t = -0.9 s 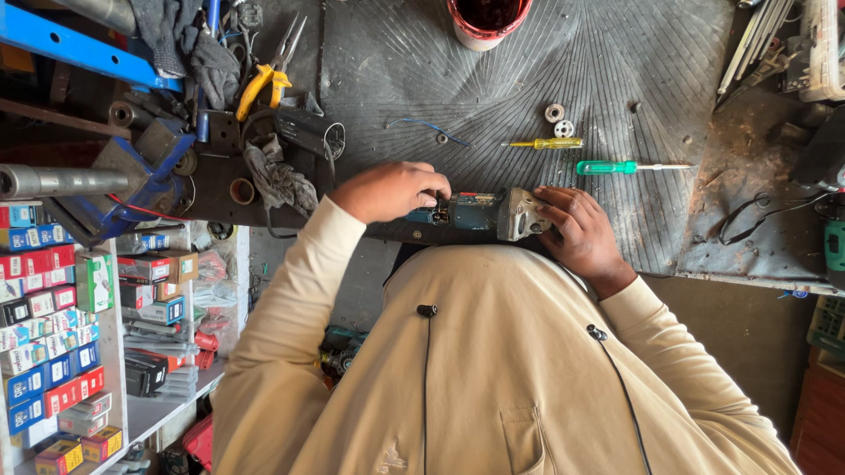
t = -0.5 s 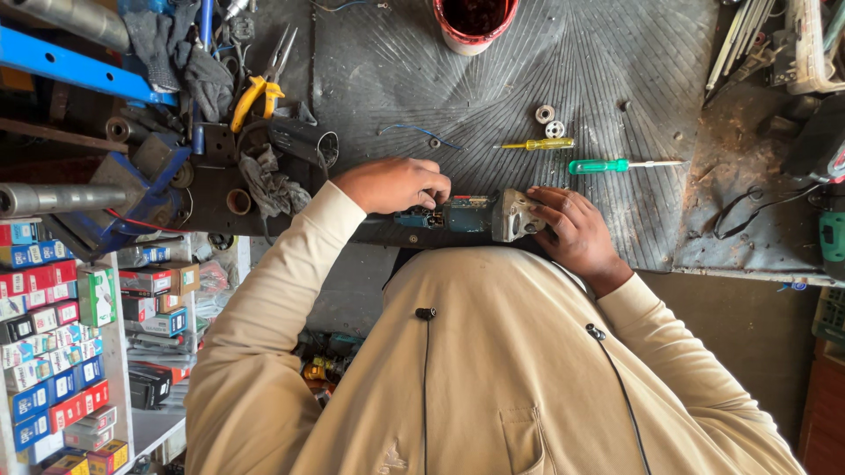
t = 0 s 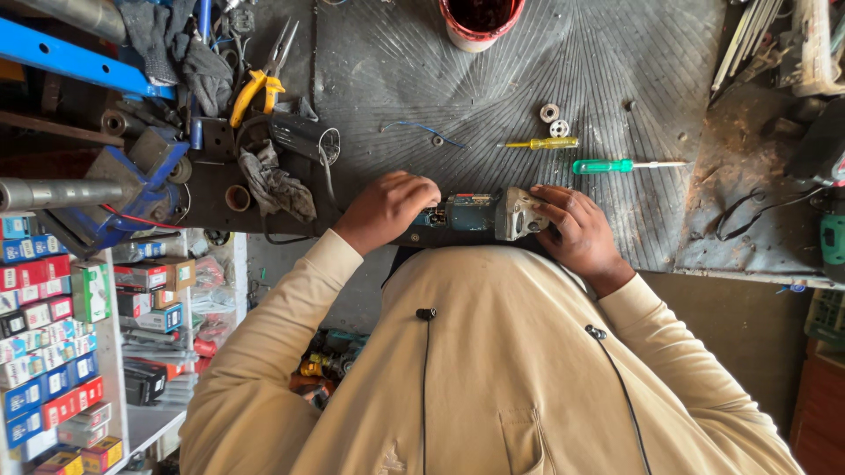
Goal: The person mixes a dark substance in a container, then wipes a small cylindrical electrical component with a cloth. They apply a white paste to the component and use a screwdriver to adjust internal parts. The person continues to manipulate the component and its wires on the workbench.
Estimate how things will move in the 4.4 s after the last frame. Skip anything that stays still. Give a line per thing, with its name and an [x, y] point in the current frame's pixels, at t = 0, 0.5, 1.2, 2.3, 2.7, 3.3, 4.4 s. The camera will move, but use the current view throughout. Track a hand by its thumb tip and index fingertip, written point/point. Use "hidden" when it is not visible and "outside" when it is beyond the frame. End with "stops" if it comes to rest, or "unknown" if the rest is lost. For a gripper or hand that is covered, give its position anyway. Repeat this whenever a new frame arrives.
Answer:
left hand: [430, 202]/[432, 199] [436, 211]/[441, 208] [447, 202]/[450, 196] [430, 226]/[443, 216] [430, 226]/[442, 215] [441, 202]/[448, 192] [424, 202]/[436, 202]
right hand: [537, 230]/[539, 205] [542, 226]/[547, 203] [531, 248]/[554, 207] [522, 252]/[534, 219] [521, 251]/[533, 217] [520, 246]/[536, 197] [490, 252]/[498, 206]

